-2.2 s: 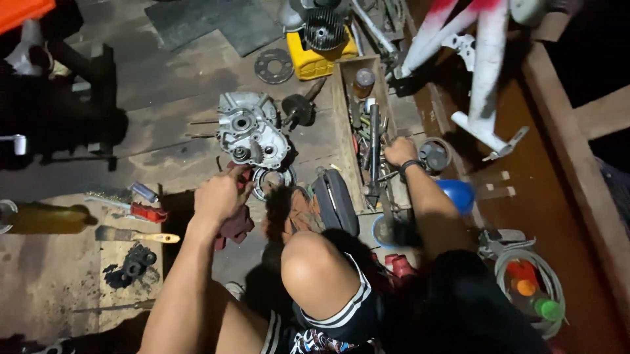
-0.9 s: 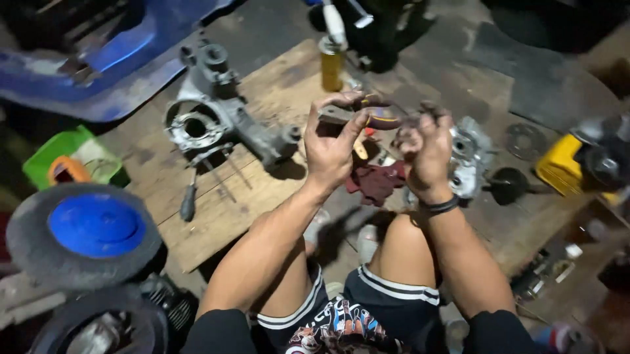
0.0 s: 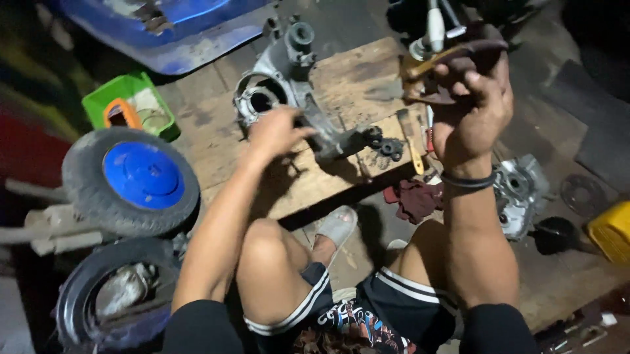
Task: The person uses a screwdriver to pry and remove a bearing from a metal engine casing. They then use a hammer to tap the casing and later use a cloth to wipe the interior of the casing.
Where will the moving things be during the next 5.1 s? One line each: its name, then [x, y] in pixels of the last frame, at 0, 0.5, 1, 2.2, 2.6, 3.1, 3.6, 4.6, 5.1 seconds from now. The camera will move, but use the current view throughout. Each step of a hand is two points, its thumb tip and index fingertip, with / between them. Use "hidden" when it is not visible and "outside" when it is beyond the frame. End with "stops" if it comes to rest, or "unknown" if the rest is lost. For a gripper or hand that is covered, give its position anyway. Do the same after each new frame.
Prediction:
pliers with dark red and orange handles: [443, 79] [419, 117] [409, 122] [403, 119] [405, 113] [406, 105] [443, 90] [455, 74] [458, 70]
metal sleeve tube: hidden [378, 126] [377, 129] [373, 126] [371, 124] [367, 113] [385, 113] [393, 104] [394, 101]
left hand: [317, 132]/[301, 113] [287, 127]/[274, 104] [285, 128]/[274, 105] [290, 136]/[269, 109] [286, 126]/[268, 111] [292, 138]/[266, 112] [293, 138]/[269, 116] [297, 137]/[270, 108] [298, 135]/[273, 109]
right hand: [469, 78]/[489, 28] [430, 118]/[451, 81] [419, 120]/[447, 88] [416, 121]/[432, 76] [428, 97]/[445, 70] [414, 104]/[433, 61] [467, 84]/[482, 35] [502, 61]/[499, 14] [494, 46]/[514, 12]

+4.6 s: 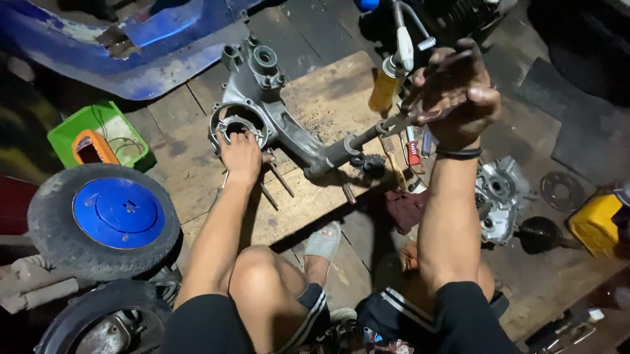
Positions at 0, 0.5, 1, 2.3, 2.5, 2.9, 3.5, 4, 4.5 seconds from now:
pliers with dark red and orange handles: [425, 103] [428, 97] [436, 91] [437, 90] [430, 94] [438, 95] [442, 96] [474, 86] [444, 152]
right hand: [469, 89]/[462, 44] [460, 74]/[477, 39] [491, 79]/[475, 22] [462, 54]/[477, 24] [459, 45]/[478, 30] [459, 75]/[477, 31] [470, 85]/[477, 44] [510, 69]/[584, 9] [465, 130]/[477, 111]

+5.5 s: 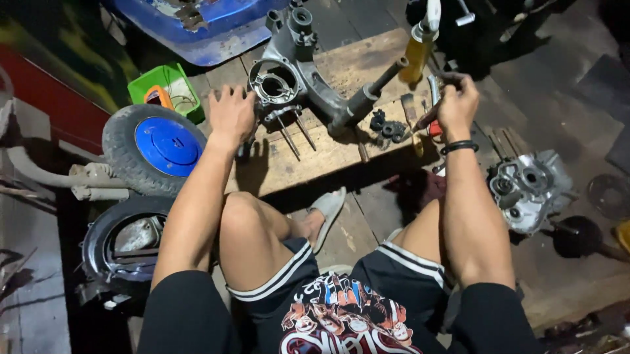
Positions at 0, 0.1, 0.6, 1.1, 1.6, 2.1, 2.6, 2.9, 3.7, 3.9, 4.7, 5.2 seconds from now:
pliers with dark red and orange handles: [429, 116] [432, 118] [432, 124] [407, 113] [389, 105] [388, 113] [389, 97] [386, 83] [402, 86] [453, 46] [424, 31] [421, 28]
left hand: [250, 102]/[252, 99] [255, 108]/[259, 97] [285, 115]/[290, 114] [384, 136]/[382, 106] [382, 128]/[381, 118] [374, 119]/[374, 118] [382, 116]/[379, 122] [383, 111]/[392, 114] [384, 111]/[387, 104] [322, 80]/[315, 64] [304, 93]/[287, 66] [303, 104]/[298, 60]
right hand: [449, 86]/[446, 74] [457, 89]/[451, 77] [457, 93]/[462, 92] [408, 82]/[416, 88] [392, 100]/[398, 90] [373, 127]/[381, 104] [381, 102]/[414, 51] [397, 107]/[444, 44] [413, 83]/[430, 55] [477, 44]/[524, 1] [443, 17]/outside [424, 14]/outside

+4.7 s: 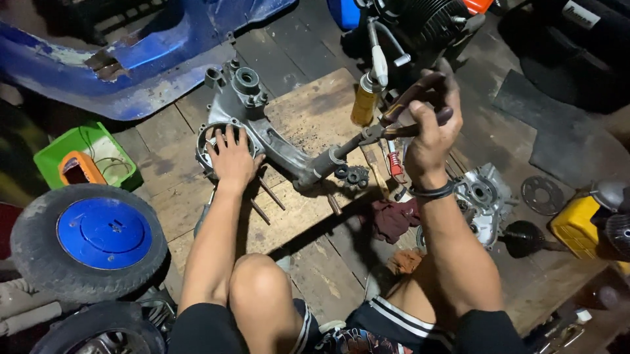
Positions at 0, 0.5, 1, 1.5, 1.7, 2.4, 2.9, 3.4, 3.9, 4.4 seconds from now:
pliers with dark red and orange handles: [399, 118] [399, 119] [399, 118] [401, 112] [398, 111] [393, 110] [385, 102] [393, 114] [371, 107] [390, 121]
large grey engine casing with arm: [258, 130] [257, 130] [255, 132] [256, 129] [254, 130] [248, 131] [249, 129] [248, 134] [240, 131] [252, 130]
metal sleeve tube: [351, 145] [351, 144] [351, 143] [350, 142] [349, 142] [343, 138] [335, 136] [342, 144] [325, 135] [339, 150]
left hand: [265, 153]/[241, 127] [265, 164]/[253, 120] [271, 166]/[276, 131] [257, 155]/[283, 130] [253, 154]/[282, 131] [257, 157]/[278, 128] [254, 155]/[276, 130] [253, 158]/[273, 131] [248, 159]/[269, 129] [250, 157]/[277, 132]
right hand: [416, 105]/[441, 64] [401, 108]/[434, 70] [414, 109]/[439, 73] [418, 104]/[436, 66] [415, 98]/[435, 63] [397, 109]/[429, 57] [397, 90]/[404, 45] [400, 96]/[420, 72] [384, 123]/[393, 56] [400, 98]/[435, 62]

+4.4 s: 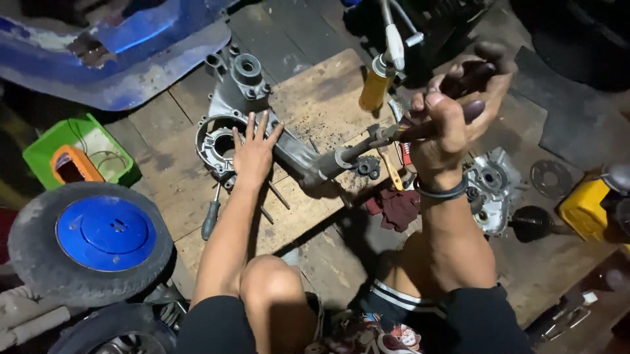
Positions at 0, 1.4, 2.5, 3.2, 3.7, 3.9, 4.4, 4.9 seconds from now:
pliers with dark red and orange handles: [423, 118] [464, 143] [438, 179] [413, 215] [406, 225] [404, 227] [397, 222] [397, 223]
large grey engine casing with arm: [256, 122] [275, 115] [286, 117] [277, 123] [281, 126] stops
metal sleeve tube: [359, 148] [388, 162] [377, 181] [358, 208] [353, 210] stops
left hand: [255, 150]/[282, 122] [242, 151]/[240, 147] [254, 132]/[249, 130] [238, 144]/[235, 141] [244, 141]/[242, 139] [247, 142]/[244, 139] [255, 146]/[244, 140] [255, 146]/[240, 140]
right hand: [436, 93]/[481, 51] [498, 120]/[502, 126] [459, 163]/[460, 166] [431, 213]/[435, 214] [419, 228]/[422, 219] [415, 255]/[416, 219] [404, 238]/[400, 212] [402, 235]/[403, 217]

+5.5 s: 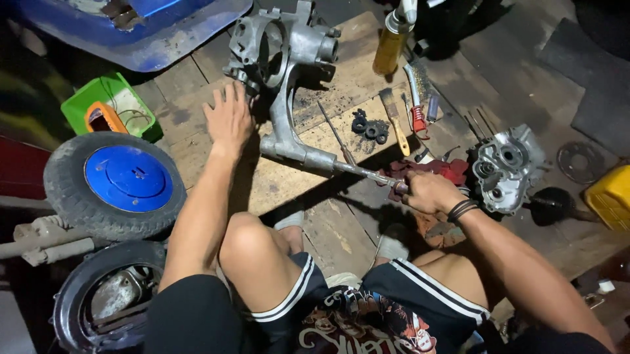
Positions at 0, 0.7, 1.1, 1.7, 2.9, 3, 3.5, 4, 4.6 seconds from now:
pliers with dark red and orange handles: [402, 185] [403, 184] [401, 185] [401, 184] [400, 186] [399, 185] [402, 188] [416, 175] [406, 170]
left hand: [246, 104]/[235, 84] [237, 108]/[261, 67] [245, 102]/[265, 71] [282, 167]/[301, 137] [246, 108]/[271, 77] [237, 105]/[261, 66] [230, 106]/[258, 68] [238, 106]/[257, 68] [232, 107]/[252, 68]
right hand: [410, 200]/[410, 181] [417, 198]/[428, 198] [411, 197]/[423, 198] [413, 202]/[410, 184] [408, 198]/[423, 198] [405, 198]/[421, 199] [412, 199]/[411, 183] [420, 182]/[421, 165] [422, 182]/[426, 183]

